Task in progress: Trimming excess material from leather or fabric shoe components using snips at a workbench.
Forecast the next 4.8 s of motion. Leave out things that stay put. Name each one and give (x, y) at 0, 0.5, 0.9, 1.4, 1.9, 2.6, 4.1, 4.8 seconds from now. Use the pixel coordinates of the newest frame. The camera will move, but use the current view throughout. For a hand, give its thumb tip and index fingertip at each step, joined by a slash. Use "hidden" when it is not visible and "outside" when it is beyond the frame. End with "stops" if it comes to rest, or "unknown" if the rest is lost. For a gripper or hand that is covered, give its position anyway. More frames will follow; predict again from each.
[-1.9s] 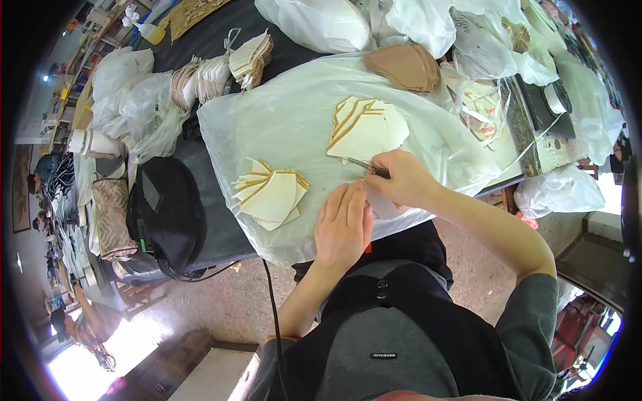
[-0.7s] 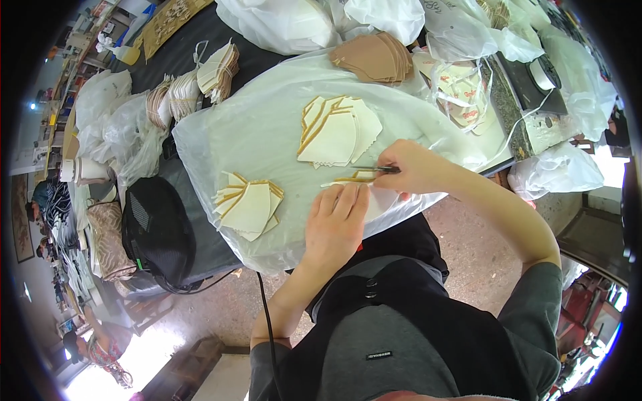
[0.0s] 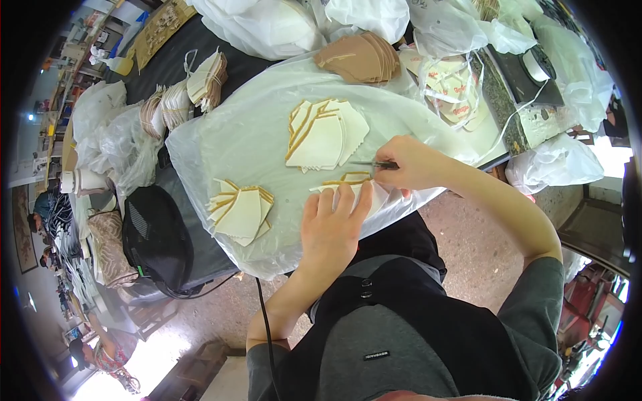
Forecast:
black thread snips: (377, 164) (395, 138) (387, 183) (404, 176) (403, 165) (378, 148) (371, 164) (370, 170)
cream shoe panel with yellow edge: (343, 196) (344, 197) (345, 198) (346, 197) (246, 220) (215, 200) stops
thin white tape strip: (497, 140) (497, 151) (493, 161) (500, 154) (500, 154) (491, 129) (488, 121) (486, 126)
left hand: (350, 213)/(365, 184) (348, 213)/(364, 184) (351, 215)/(352, 190) (359, 216)/(352, 195) (261, 205)/(256, 186) (366, 234)/(361, 211) (347, 208)/(343, 185) (364, 212)/(368, 187)
right hand: (380, 178)/(391, 182) (385, 155)/(393, 140) (384, 188)/(403, 183) (388, 182)/(404, 169) (403, 163)/(399, 158) (366, 163)/(370, 166) (373, 180)/(383, 181) (377, 178)/(392, 178)

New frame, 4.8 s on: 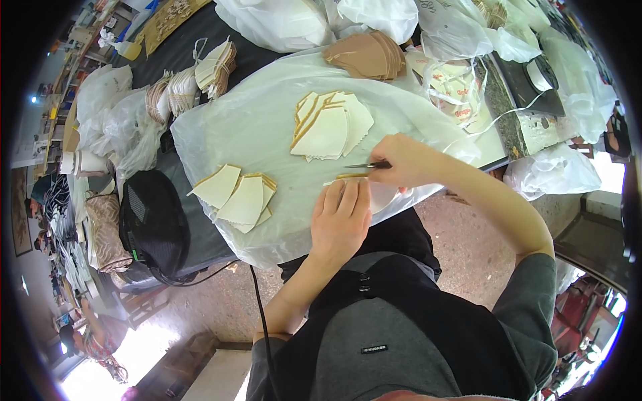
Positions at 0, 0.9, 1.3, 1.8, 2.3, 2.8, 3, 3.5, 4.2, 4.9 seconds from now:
black thread snips: (371, 165) (388, 162) (387, 158) (419, 140) (395, 172) (418, 158) (413, 145) (332, 273) (417, 162) (344, 177)
cream shoe panel with yellow edge: (367, 192) (369, 192) (370, 191) (374, 188) (367, 189) (273, 220) (239, 200) (233, 203) stops
cream shoe panel with yellow edge: (323, 133) (323, 133) (323, 133) (323, 133) (323, 133) (323, 133) (323, 133) (323, 133) (297, 167) (356, 208)
thin white tape strip: (487, 128) (488, 129) (490, 130) (485, 129) (477, 132) (506, 125) (509, 121) (513, 191) (511, 183) (500, 180)
left hand: (363, 206)/(368, 182) (363, 208)/(371, 180) (364, 210)/(376, 179) (382, 209)/(376, 180) (381, 207)/(372, 179) (300, 208)/(296, 191) (246, 213)/(236, 197) (303, 144)/(288, 124) (300, 148)/(291, 128) (357, 226)/(349, 208)
right hand: (378, 173)/(392, 174) (391, 171)/(400, 173) (391, 169)/(402, 171) (405, 151)/(417, 142) (394, 176)/(406, 172) (403, 168)/(415, 147) (417, 152)/(419, 138) (346, 254)/(344, 253) (392, 180)/(393, 187) (346, 193)/(355, 193)

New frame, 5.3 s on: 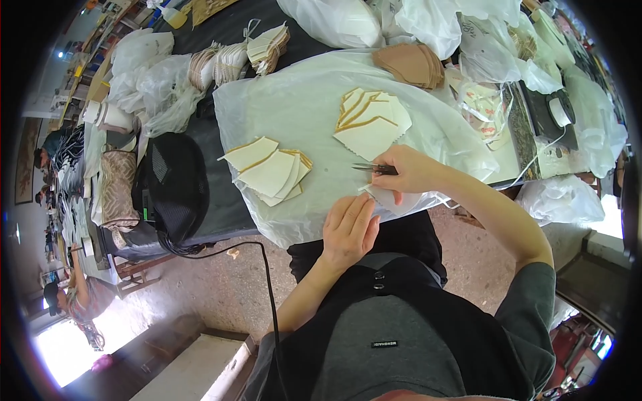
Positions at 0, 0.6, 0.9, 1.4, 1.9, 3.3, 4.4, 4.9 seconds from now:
black thread snips: (377, 168) (392, 160) (400, 163) (396, 170) (412, 162) (420, 177) (426, 194) (420, 206)
cream shoe panel with yellow edge: (385, 199) (392, 195) (392, 196) (391, 196) (393, 192) (390, 192) (391, 208) (374, 186)
thin white tape strip: (516, 180) (520, 174) (517, 175) (518, 174) (523, 171) (513, 163) (503, 163) (503, 163)
left hand: (373, 216)/(371, 199) (376, 208)/(369, 190) (378, 205)/(373, 183) (399, 205)/(395, 184) (402, 202)/(403, 180) (390, 215)/(396, 191) (383, 218)/(388, 202) (395, 199)/(390, 193)
right hand: (377, 183)/(385, 186) (392, 177)/(401, 179) (401, 177)/(408, 181) (401, 178)/(409, 180) (415, 171)/(421, 173) (417, 180)/(430, 176) (413, 205)/(414, 207) (402, 203)/(399, 202)

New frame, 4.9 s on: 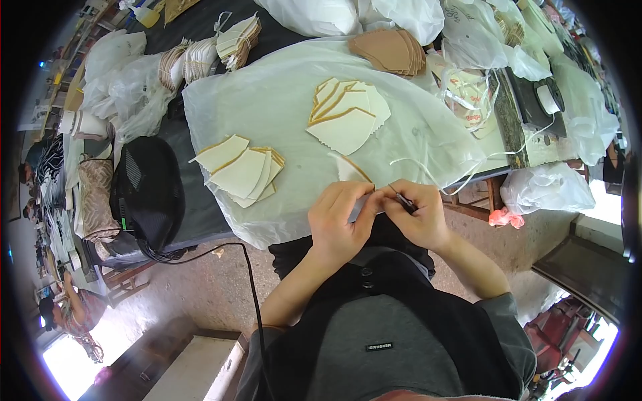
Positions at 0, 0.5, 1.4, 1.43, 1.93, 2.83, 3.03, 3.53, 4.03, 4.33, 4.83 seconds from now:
black thread snips: (403, 200) (410, 165) (392, 162) (391, 162) (389, 163) (402, 198) (402, 193) (424, 174) (397, 123) (314, 268) (426, 152)
cream shoe panel with yellow edge: (353, 180) (364, 179) (360, 180) (361, 180) (359, 179) (364, 180) (362, 172) (234, 170) (227, 158) (231, 167) (228, 166)
thin white tape strip: (487, 157) (487, 157) (487, 157) (487, 157) (487, 157) (487, 157) (487, 157) (515, 164) (505, 166) (520, 223) (520, 178)
left hand: (375, 194)/(370, 188) (359, 185)/(355, 175) (357, 197)/(371, 172) (357, 196)/(370, 172) (356, 194)/(371, 170) (354, 194)/(364, 169) (359, 192)/(360, 160) (241, 197)/(234, 167) (248, 179)/(224, 160) (274, 168)/(255, 146) (350, 136)/(337, 115)
right hand: (383, 198)/(380, 196) (396, 171)/(399, 168) (389, 168)/(395, 168) (390, 168)/(395, 168) (388, 169)/(391, 168) (413, 198)/(386, 167) (410, 192)/(387, 165) (422, 179)/(415, 149) (396, 135)/(396, 128) (307, 287)/(304, 288) (403, 167)/(403, 169)

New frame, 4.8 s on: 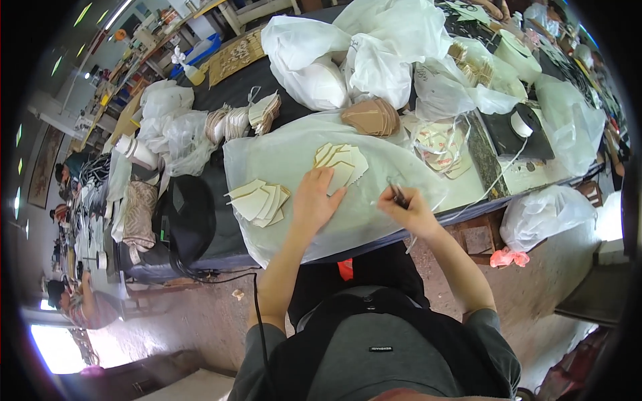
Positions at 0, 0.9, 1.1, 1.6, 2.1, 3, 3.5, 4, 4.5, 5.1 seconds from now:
black thread snips: (397, 194) (377, 239) (379, 206) (345, 191) (345, 194) (364, 191) (364, 194) (367, 197) (379, 195) (381, 191)
cream shoe panel with yellow edge: (336, 175) (352, 209) (348, 209) (345, 217) (346, 214) (357, 210) stops
thin white tape strip: (476, 200) (436, 210) (448, 200) (439, 185) (435, 173) (458, 166) (444, 165) (448, 167) (455, 166) (456, 165)
left hand: (342, 187)/(332, 172) (341, 230)/(339, 232) (346, 235)/(345, 221) (350, 241)/(347, 222) (344, 228)/(336, 215) (343, 226)/(336, 205) (341, 223)/(339, 204) (346, 225)/(347, 204) (353, 226)/(360, 203) (355, 224)/(365, 202)
right hand: (378, 208)/(379, 210) (363, 238)/(364, 236) (365, 211)/(368, 213) (343, 202)/(348, 207) (343, 202)/(348, 208) (361, 197)/(370, 204) (360, 200)/(367, 206) (369, 201)/(374, 206) (375, 198)/(381, 200) (376, 201)/(381, 202)

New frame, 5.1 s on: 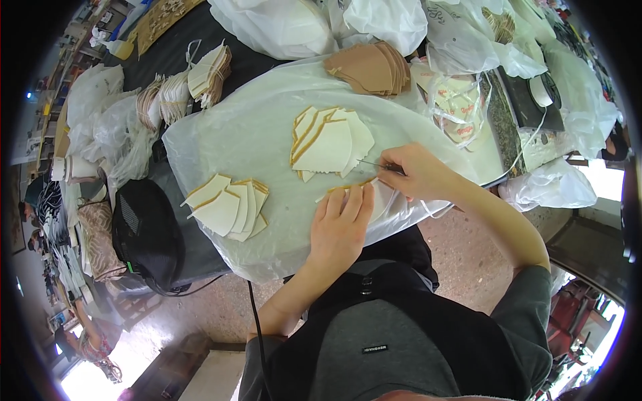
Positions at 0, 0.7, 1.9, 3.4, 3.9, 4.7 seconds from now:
black thread snips: (387, 167) (403, 204) (389, 198) (385, 158) (343, 183) (370, 175)
cream shoe panel with yellow edge: (361, 199) (361, 210) (214, 208) stops
cream shoe panel with yellow edge: (325, 147) (325, 147) (325, 147) (367, 199) (359, 213) (362, 206)
thin white tape strip: (510, 168) (502, 180) (489, 177) (498, 171) (484, 171) (482, 170)
left hand: (357, 212)/(370, 185) (362, 226)/(360, 204) (293, 193)/(260, 169) (357, 232)/(352, 216) (350, 234)/(344, 218) (350, 220)/(336, 198)
right hand: (383, 181)/(388, 181) (396, 209)/(410, 198) (386, 204)/(379, 197) (369, 176)/(377, 176) (340, 196)/(347, 194) (365, 186)/(373, 186)

